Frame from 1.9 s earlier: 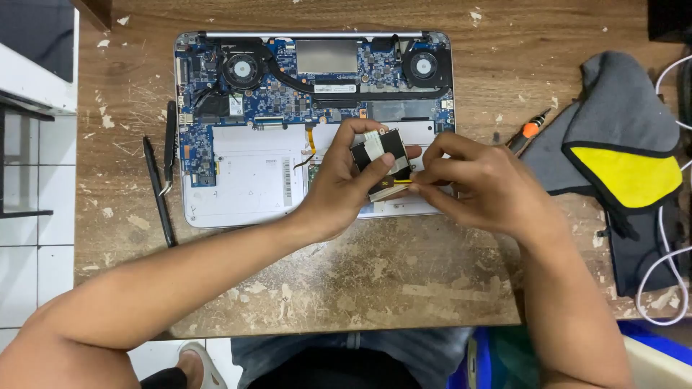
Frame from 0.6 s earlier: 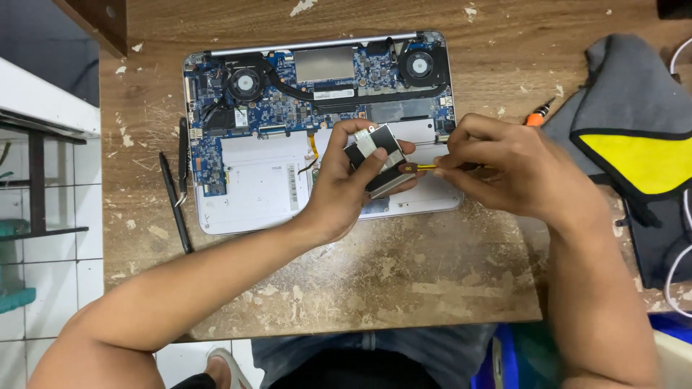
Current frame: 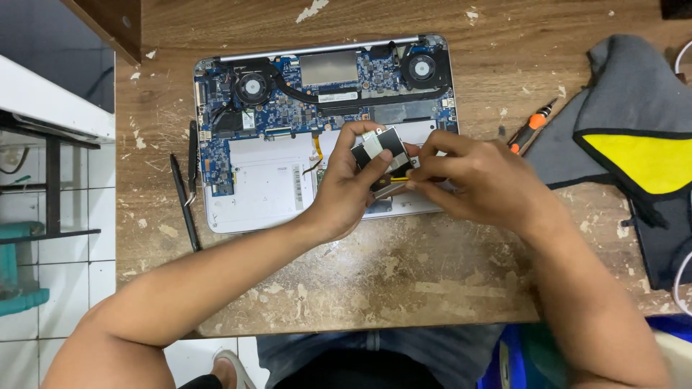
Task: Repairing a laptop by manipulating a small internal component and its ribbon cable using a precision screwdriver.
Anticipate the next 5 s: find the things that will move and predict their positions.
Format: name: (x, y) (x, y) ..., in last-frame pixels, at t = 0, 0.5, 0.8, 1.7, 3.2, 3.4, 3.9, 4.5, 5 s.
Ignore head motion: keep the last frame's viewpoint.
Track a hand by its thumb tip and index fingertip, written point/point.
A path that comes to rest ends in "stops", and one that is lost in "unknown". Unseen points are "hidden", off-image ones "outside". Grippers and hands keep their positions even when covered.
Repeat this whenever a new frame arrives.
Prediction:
yellow-handled small brush: (408, 178) (400, 192) (428, 180) (401, 196) (428, 186) (434, 180) (426, 163) (424, 182) (441, 180)
right hand: (418, 181)/(413, 178) (414, 196)/(411, 193) (437, 184)/(453, 185) (410, 203)/(412, 197) (440, 190)/(440, 188) (446, 183)/(450, 181) (433, 168)/(435, 162) (431, 186)/(442, 182) (445, 188)/(459, 183)

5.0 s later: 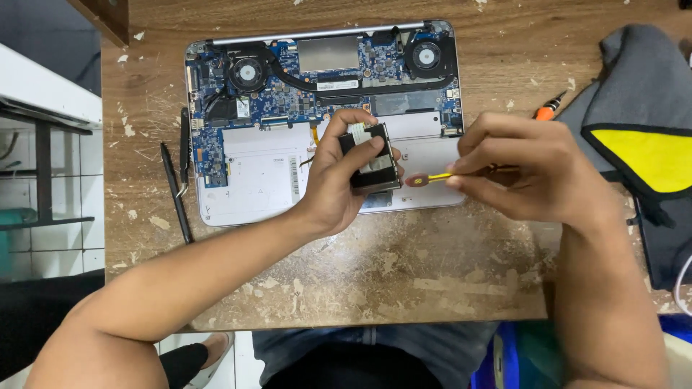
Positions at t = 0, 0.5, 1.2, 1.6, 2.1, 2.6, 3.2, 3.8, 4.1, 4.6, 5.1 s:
small black laptop component with ribbon cable: (370, 159) (360, 156) (353, 164) (350, 168) (353, 166) (356, 164) (356, 166) (365, 174) (369, 175) (372, 173) (365, 176)
yellow-handled small brush: (444, 175) (419, 178) (398, 195) (398, 198) (397, 191) (403, 180) (407, 178) (416, 177) (425, 155) (414, 185) (406, 166)
left hand: (380, 144)/(369, 126) (384, 148)/(371, 129) (377, 150)/(370, 145) (375, 154)/(370, 149) (378, 153)/(371, 147) (385, 151)/(373, 147) (382, 147)/(373, 144) (387, 148)/(379, 149) (385, 135)/(382, 151) (378, 132)/(381, 149) (371, 129)/(375, 144)
right hand: (448, 184)/(463, 179) (417, 181)/(428, 180) (395, 197)/(408, 196) (396, 197)/(410, 198) (398, 186)/(410, 196) (413, 171)/(418, 189) (410, 178)/(420, 185) (420, 170)/(426, 180) (429, 153)/(437, 160) (416, 183)/(425, 189) (408, 162)/(420, 168)

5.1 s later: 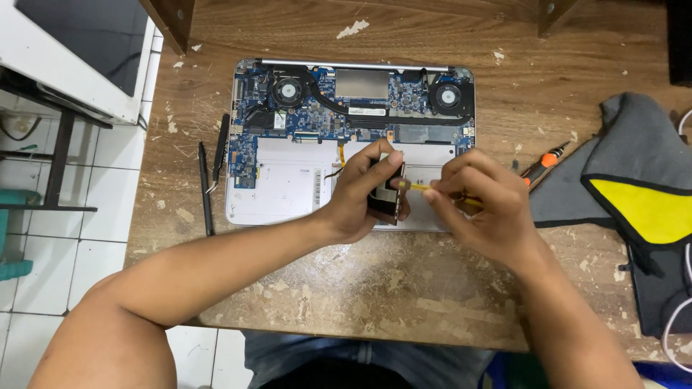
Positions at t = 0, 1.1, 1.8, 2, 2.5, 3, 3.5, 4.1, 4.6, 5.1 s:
small black laptop component with ribbon cable: (387, 192) (388, 198) (391, 200) (392, 199) (394, 196) (400, 187) (409, 183) (390, 182) (395, 186) (398, 194)
yellow-handled small brush: (425, 188) (447, 186) (434, 195) (436, 195) (434, 198) (440, 194) (466, 187) (449, 206) (424, 188) (462, 152)
left hand: (398, 152)/(398, 166) (399, 166)/(397, 182) (399, 180)/(400, 179) (397, 184)/(403, 178) (394, 193)/(401, 176) (405, 191)/(407, 174) (422, 194)/(414, 165) (388, 163)/(418, 155) (396, 174)/(436, 164) (401, 180)/(446, 169)
right hand: (428, 185)/(437, 191) (446, 186)/(463, 190) (429, 200)/(446, 197) (432, 198)/(449, 197) (432, 196)/(442, 198) (430, 194)/(442, 194) (443, 184)/(464, 192) (425, 210)/(447, 213) (420, 184)/(427, 191) (464, 152)/(469, 162)

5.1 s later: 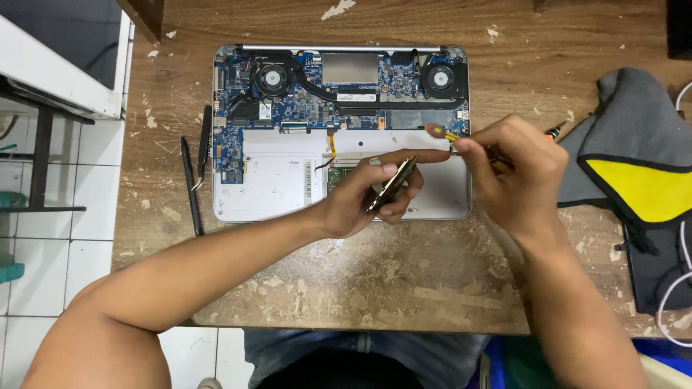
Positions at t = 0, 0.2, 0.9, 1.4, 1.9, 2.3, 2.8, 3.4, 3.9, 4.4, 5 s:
small black laptop component with ribbon cable: (391, 185) (390, 186) (399, 194) (403, 194) (407, 195) (411, 195) (414, 190) (411, 183) stops
yellow-handled small brush: (456, 139) (461, 152) (440, 190) (453, 186) (447, 176) (449, 173) (462, 157) (453, 153) (444, 166) (459, 167) (458, 157)
left hand: (394, 171)/(440, 157) (406, 185)/(443, 160) (434, 213)/(446, 163) (436, 213)/(446, 162) (438, 217)/(443, 172) (442, 222)/(442, 172) (435, 205)/(437, 162) (420, 195)/(420, 151) stops
right hand: (458, 139)/(464, 149) (463, 148)/(473, 162) (444, 179)/(444, 191) (454, 177)/(460, 192) (445, 177)/(465, 187) (449, 175)/(474, 182) (464, 158)/(491, 169) (454, 155)/(489, 168) (445, 171)/(469, 175) (459, 169)/(485, 181) (458, 163)/(485, 174)

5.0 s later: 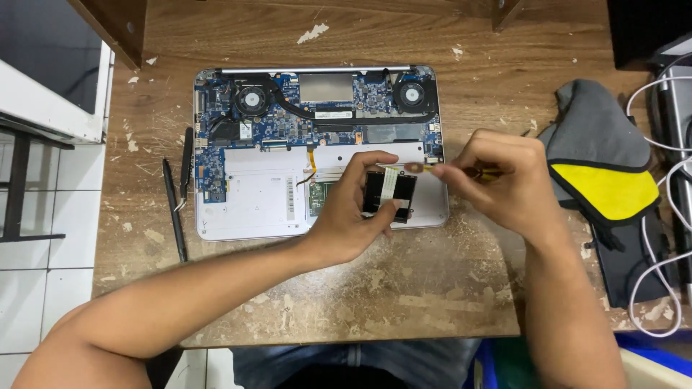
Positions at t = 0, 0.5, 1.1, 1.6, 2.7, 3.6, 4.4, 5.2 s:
small black laptop component with ribbon cable: (389, 194) (386, 188) (390, 197) (389, 189) (375, 210) (374, 210) (378, 199) (379, 203)
yellow-handled small brush: (431, 168) (428, 162) (434, 183) (425, 165) (437, 177) (415, 186) (427, 178) (419, 195)
left hand: (399, 203)/(395, 163) (396, 195)/(389, 157) (399, 204)/(400, 181) (398, 200)/(395, 172) (375, 197)/(398, 171) (372, 188)/(393, 193) (378, 200)/(390, 186) (395, 218)/(388, 193)
right hand: (432, 173)/(457, 182) (429, 165)/(457, 178) (434, 180)/(461, 192) (427, 166)/(458, 178) (437, 173)/(459, 186) (418, 184)/(427, 195) (429, 173)/(437, 187) (422, 194)/(443, 204)

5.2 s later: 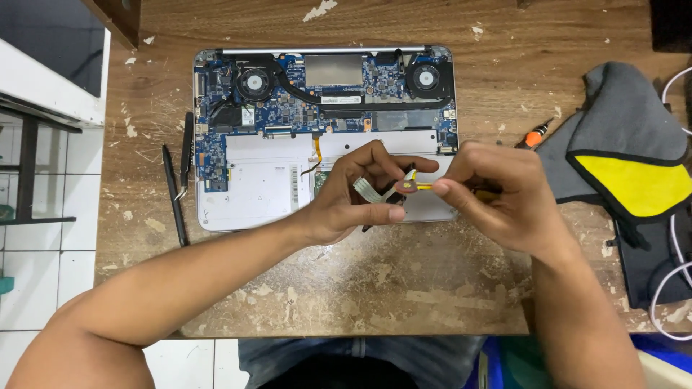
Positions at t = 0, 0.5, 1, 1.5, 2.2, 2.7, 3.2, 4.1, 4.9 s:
yellow-handled small brush: (429, 187) (429, 179) (438, 189) (448, 180) (442, 194) (452, 170) (435, 178) stops
left hand: (403, 212)/(397, 185) (400, 202)/(397, 183) (392, 189)/(385, 171) (404, 202)/(390, 177) (406, 200)/(388, 178) (413, 206)/(395, 180) (416, 214)/(403, 182) stops
right hand: (433, 186)/(456, 197) (433, 180)/(457, 194) (440, 186)/(471, 198) (450, 178)/(470, 193) (443, 190)/(470, 203) (454, 168)/(475, 183) (439, 175)/(466, 187) stops

